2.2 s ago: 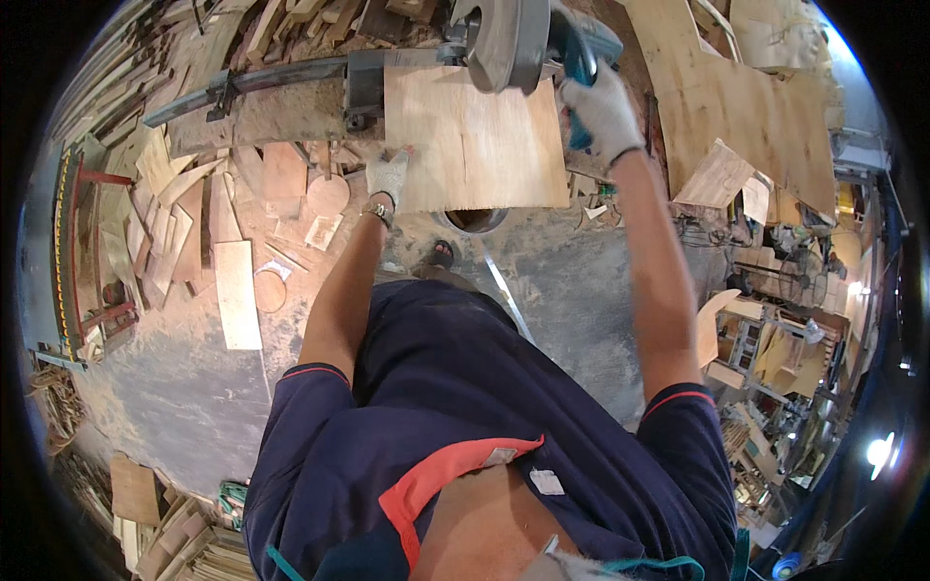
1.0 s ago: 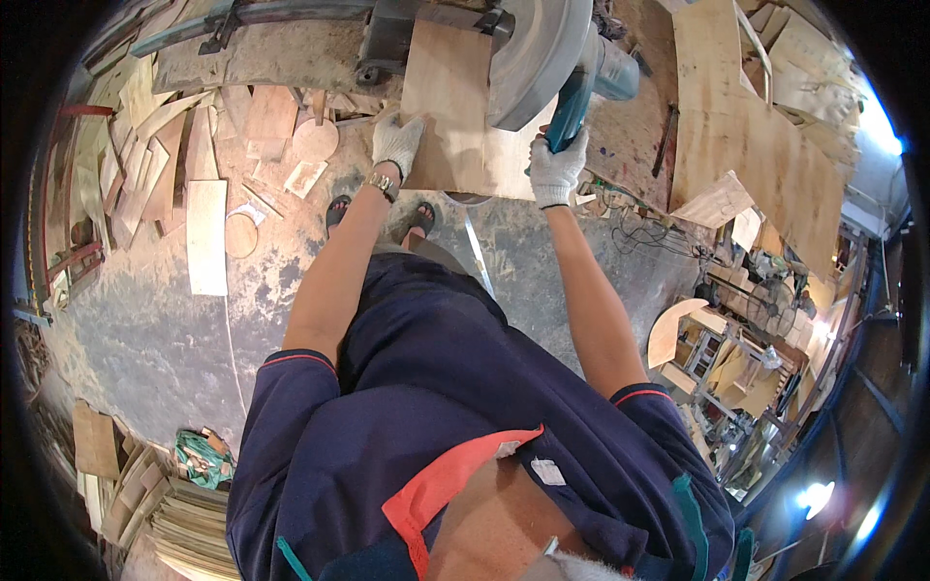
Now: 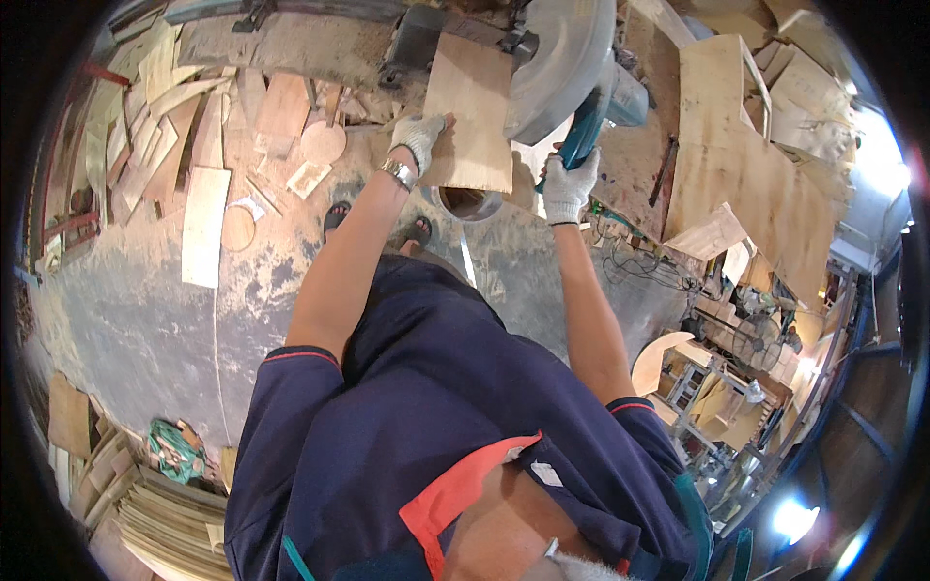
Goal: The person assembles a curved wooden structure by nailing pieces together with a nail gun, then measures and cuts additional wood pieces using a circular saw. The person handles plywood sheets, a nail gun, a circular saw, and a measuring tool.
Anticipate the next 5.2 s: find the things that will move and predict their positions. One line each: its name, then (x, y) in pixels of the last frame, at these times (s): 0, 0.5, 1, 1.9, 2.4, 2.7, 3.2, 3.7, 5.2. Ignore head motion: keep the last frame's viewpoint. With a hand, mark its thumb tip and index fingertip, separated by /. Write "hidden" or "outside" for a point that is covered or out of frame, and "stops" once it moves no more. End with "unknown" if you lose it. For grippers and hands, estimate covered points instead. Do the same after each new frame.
teal and grey circular saw head: (573, 78) (614, 54) (623, 43) (640, 24) stops
narrow plywood board: (468, 113) (446, 114) (423, 150) (410, 324) (415, 315) (484, 324) (531, 224) (468, 130) (456, 116)
wide plywood board: (538, 157) (538, 157) (538, 157) (503, 185) (516, 194) (545, 234) (479, 155) (451, 120) (501, 127)
left hand: (450, 116)/(446, 121) (428, 118)/(410, 121) (400, 167)/(391, 167) (447, 208)/(463, 185) (459, 206)/(469, 197) (459, 218)/(465, 206) (395, 160)/(403, 146) (405, 133)/(414, 122) (419, 131)/(415, 103)
right hand: (555, 156)/(568, 147) (671, 72)/(662, 69) (546, 186)/(553, 174) (405, 337)/(405, 336) (416, 330)/(409, 329) (480, 336)/(476, 333) (544, 249)/(540, 240) (478, 147)/(476, 148) (482, 146)/(489, 149)

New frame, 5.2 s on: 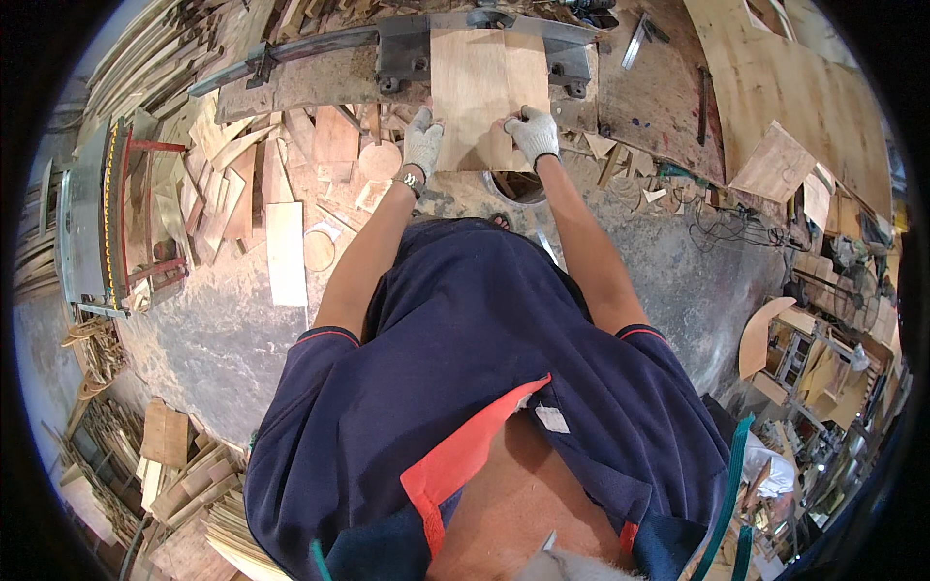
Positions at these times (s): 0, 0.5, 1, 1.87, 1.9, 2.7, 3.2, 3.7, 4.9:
teal and grey circular saw head: outside outside outside (549, 31) (549, 31) (553, 47) (544, 21) outside outside
narrow plywood board: (469, 102) (447, 102) (461, 103) (466, 109) (466, 109) (469, 112) (457, 106) (433, 110) (455, 167)
wide plywood board: (511, 99) (498, 103) (514, 106) (515, 128) (516, 128) (528, 143) (519, 133) (503, 122) (515, 171)
left hand: (440, 124)/(430, 102) (413, 131)/(411, 113) (430, 127)/(423, 101) (435, 138)/(427, 111) (436, 139)/(428, 112) (435, 135)/(431, 122) (425, 123)/(422, 107) (391, 144)/(383, 116) (418, 153)/(403, 169)
right hand: (501, 122)/(511, 123) (718, 23)/(708, 18) outside (568, 102)/(587, 88) (568, 103)/(586, 88) (557, 118)/(574, 101) (562, 85)/(584, 63) (639, 8)/outside (538, 157)/(529, 145)

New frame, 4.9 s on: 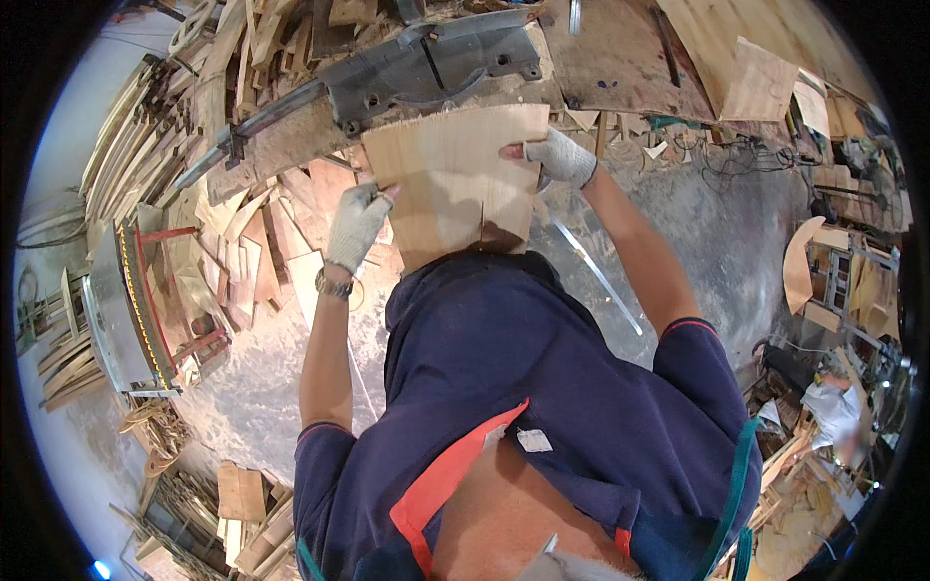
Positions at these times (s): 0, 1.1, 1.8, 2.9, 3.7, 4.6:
teal and grey circular saw head: outside outside outside (468, 11) (482, 26) outside
narrow plywood board: (429, 189) (492, 144) (620, 69) stops
wide plywood board: (490, 174) (629, 185) (508, 148) (452, 117) (449, 122) (442, 114)
left hand: (391, 186)/(385, 204) (468, 126)/(469, 131) (464, 156)/(460, 158) (416, 136)/(414, 138) (418, 138)/(418, 139) (408, 133)/(402, 133)
right hand: (506, 154)/(496, 145) (647, 222)/(640, 218) (568, 153)/(574, 155) (517, 56)/(531, 41) (524, 100)/(531, 85) outside

